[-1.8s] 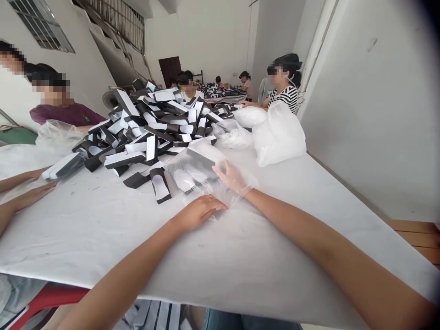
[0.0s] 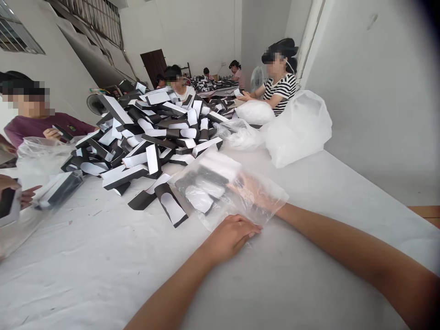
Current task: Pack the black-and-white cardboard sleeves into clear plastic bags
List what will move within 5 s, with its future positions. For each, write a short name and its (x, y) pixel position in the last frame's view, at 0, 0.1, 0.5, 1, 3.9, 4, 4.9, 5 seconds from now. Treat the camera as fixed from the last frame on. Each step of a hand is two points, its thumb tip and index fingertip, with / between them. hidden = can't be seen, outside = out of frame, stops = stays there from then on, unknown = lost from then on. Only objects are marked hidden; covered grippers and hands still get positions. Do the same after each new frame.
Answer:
clear plastic bag: (223, 191) (225, 191) (225, 194) (223, 182) (210, 181) (223, 185) (236, 190) (237, 190)
black-and-white cardboard sleeve: (171, 204) (171, 204) (171, 204) (171, 204) (171, 204) (171, 204) (178, 175) (184, 176)
left hand: (253, 232)/(266, 234) (253, 233)/(265, 235) (242, 229)/(249, 229) (209, 201)/(203, 197) (238, 205)/(245, 198) (232, 198)/(233, 183) (184, 188)/(167, 165) (188, 188)/(174, 166)
right hand: (229, 185)/(238, 184) (229, 185)/(237, 183) (229, 187)/(236, 185) (231, 200)/(219, 187) unknown

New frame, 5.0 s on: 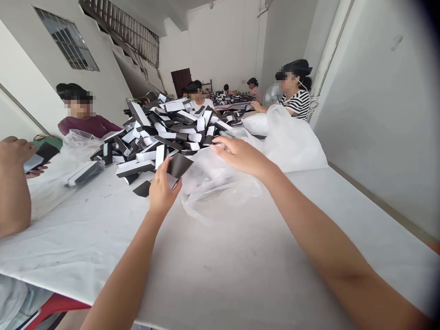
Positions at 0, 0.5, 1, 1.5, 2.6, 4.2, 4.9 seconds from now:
clear plastic bag: (217, 183) (214, 184) (212, 177) (211, 176) (202, 176) (209, 182) (209, 182)
black-and-white cardboard sleeve: (177, 169) (209, 188) (261, 173) hidden hidden (203, 179) (202, 178)
left hand: (180, 180)/(170, 158) (202, 187)/(202, 170) (205, 194)/(210, 185) (194, 180)/(198, 178) (194, 203)/(195, 197) (204, 197)/(206, 196) (204, 198)/(205, 199)
right hand: (213, 148)/(211, 147) (214, 191)/(207, 174) (278, 163)/(282, 146) unknown

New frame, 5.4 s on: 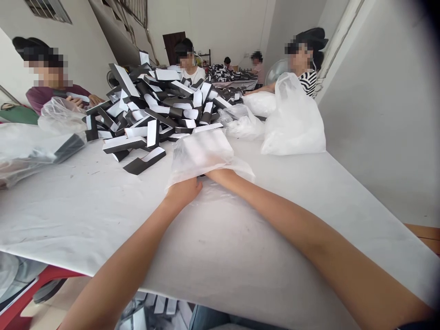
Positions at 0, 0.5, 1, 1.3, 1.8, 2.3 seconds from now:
clear plastic bag: (206, 160) (204, 160) (206, 159) (200, 170) (205, 169) (206, 173)
black-and-white cardboard sleeve: (196, 156) (192, 155) (183, 162) (183, 162) (183, 162) hidden
black-and-white cardboard sleeve: (144, 161) (144, 161) (144, 161) (145, 159) (135, 124) (190, 122)
left hand: (199, 182)/(198, 174) (198, 181)/(199, 171) (201, 178)/(201, 172) (146, 156)/(136, 145) (140, 146)/(148, 148) (198, 169)/(188, 147)
right hand: (198, 167)/(198, 165) (197, 168)/(198, 166) (199, 175)/(199, 174) (209, 174)/(202, 166) (209, 150)/(202, 144) (194, 148)/(193, 139)

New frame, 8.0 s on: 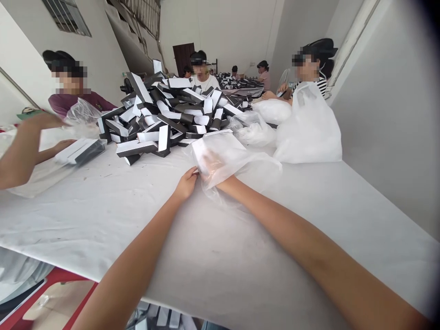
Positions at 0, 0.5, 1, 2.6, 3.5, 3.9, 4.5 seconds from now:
clear plastic bag: (227, 163) (228, 161) (229, 164) (228, 164) (214, 167) (210, 167) (218, 184)
black-and-white cardboard sleeve: hidden hidden hidden hidden (232, 152) (230, 152) (246, 158)
black-and-white cardboard sleeve: hidden hidden hidden hidden (212, 157) (204, 159) (219, 164)
black-and-white cardboard sleeve: (204, 158) (207, 159) (206, 161) (222, 155) (198, 161) (188, 161) (204, 167)
black-and-white cardboard sleeve: hidden hidden hidden hidden (225, 155) (218, 155) (233, 160)
left hand: (196, 176)/(203, 166) (208, 181)/(208, 165) (196, 178)/(198, 167) (223, 184)/(227, 180) (196, 172)/(191, 150) (181, 174)/(191, 154) (172, 226)/(194, 208)
right hand: (198, 172)/(199, 160) (202, 172)/(203, 169) (205, 166)/(202, 159) (218, 168)/(219, 171) (225, 161)/(213, 144) (244, 171)/(231, 167) (277, 219)/(258, 195)

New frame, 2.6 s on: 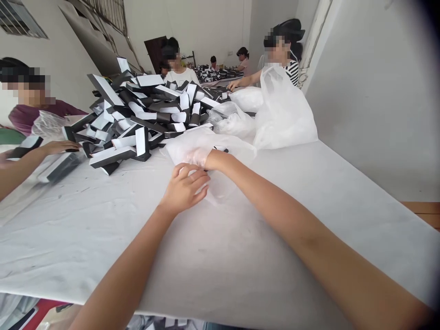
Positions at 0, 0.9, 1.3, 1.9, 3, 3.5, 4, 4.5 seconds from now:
clear plastic bag: (206, 160) (193, 166) (190, 166) (199, 182) (201, 177) (201, 177) (206, 178) (206, 177)
black-and-white cardboard sleeve: hidden (200, 150) (203, 149) (221, 152) stops
black-and-white cardboard sleeve: hidden (178, 158) (174, 161) (190, 161) stops
black-and-white cardboard sleeve: (186, 154) (163, 165) (151, 165) (171, 167) stops
black-and-white cardboard sleeve: hidden (192, 154) (189, 155) (206, 156) stops
left hand: (201, 182)/(205, 177) (175, 173)/(166, 152) (158, 178)/(167, 156) (156, 233)/(177, 210) (187, 223)/(194, 197) (183, 226)/(188, 205) (165, 212)/(180, 200) (165, 221)/(181, 202)
right hand: (198, 166)/(200, 169) (199, 159)/(186, 143) (222, 165)/(210, 164) (258, 208)/(240, 187) (230, 202)/(215, 186) (232, 202)/(218, 185) (229, 190)/(220, 179) (231, 189)/(220, 178)

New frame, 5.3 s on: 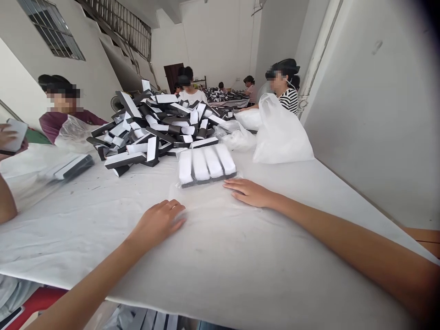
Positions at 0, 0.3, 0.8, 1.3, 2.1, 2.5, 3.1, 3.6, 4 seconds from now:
left hand: (179, 215)/(183, 211) (169, 214)/(182, 211) (173, 218)/(180, 212) (164, 218)/(177, 211) (208, 210)/(215, 192) (175, 210)/(186, 198) (166, 202)/(165, 182) (176, 211)/(184, 199) (180, 212)/(185, 206)
right hand: (232, 194)/(223, 185) (232, 194)/(223, 185) (231, 194)/(222, 185) (237, 207)/(223, 187) (229, 231)/(210, 208) (247, 218)/(229, 203) (245, 187)/(238, 172) (245, 195)/(236, 187) (245, 198)/(240, 195)

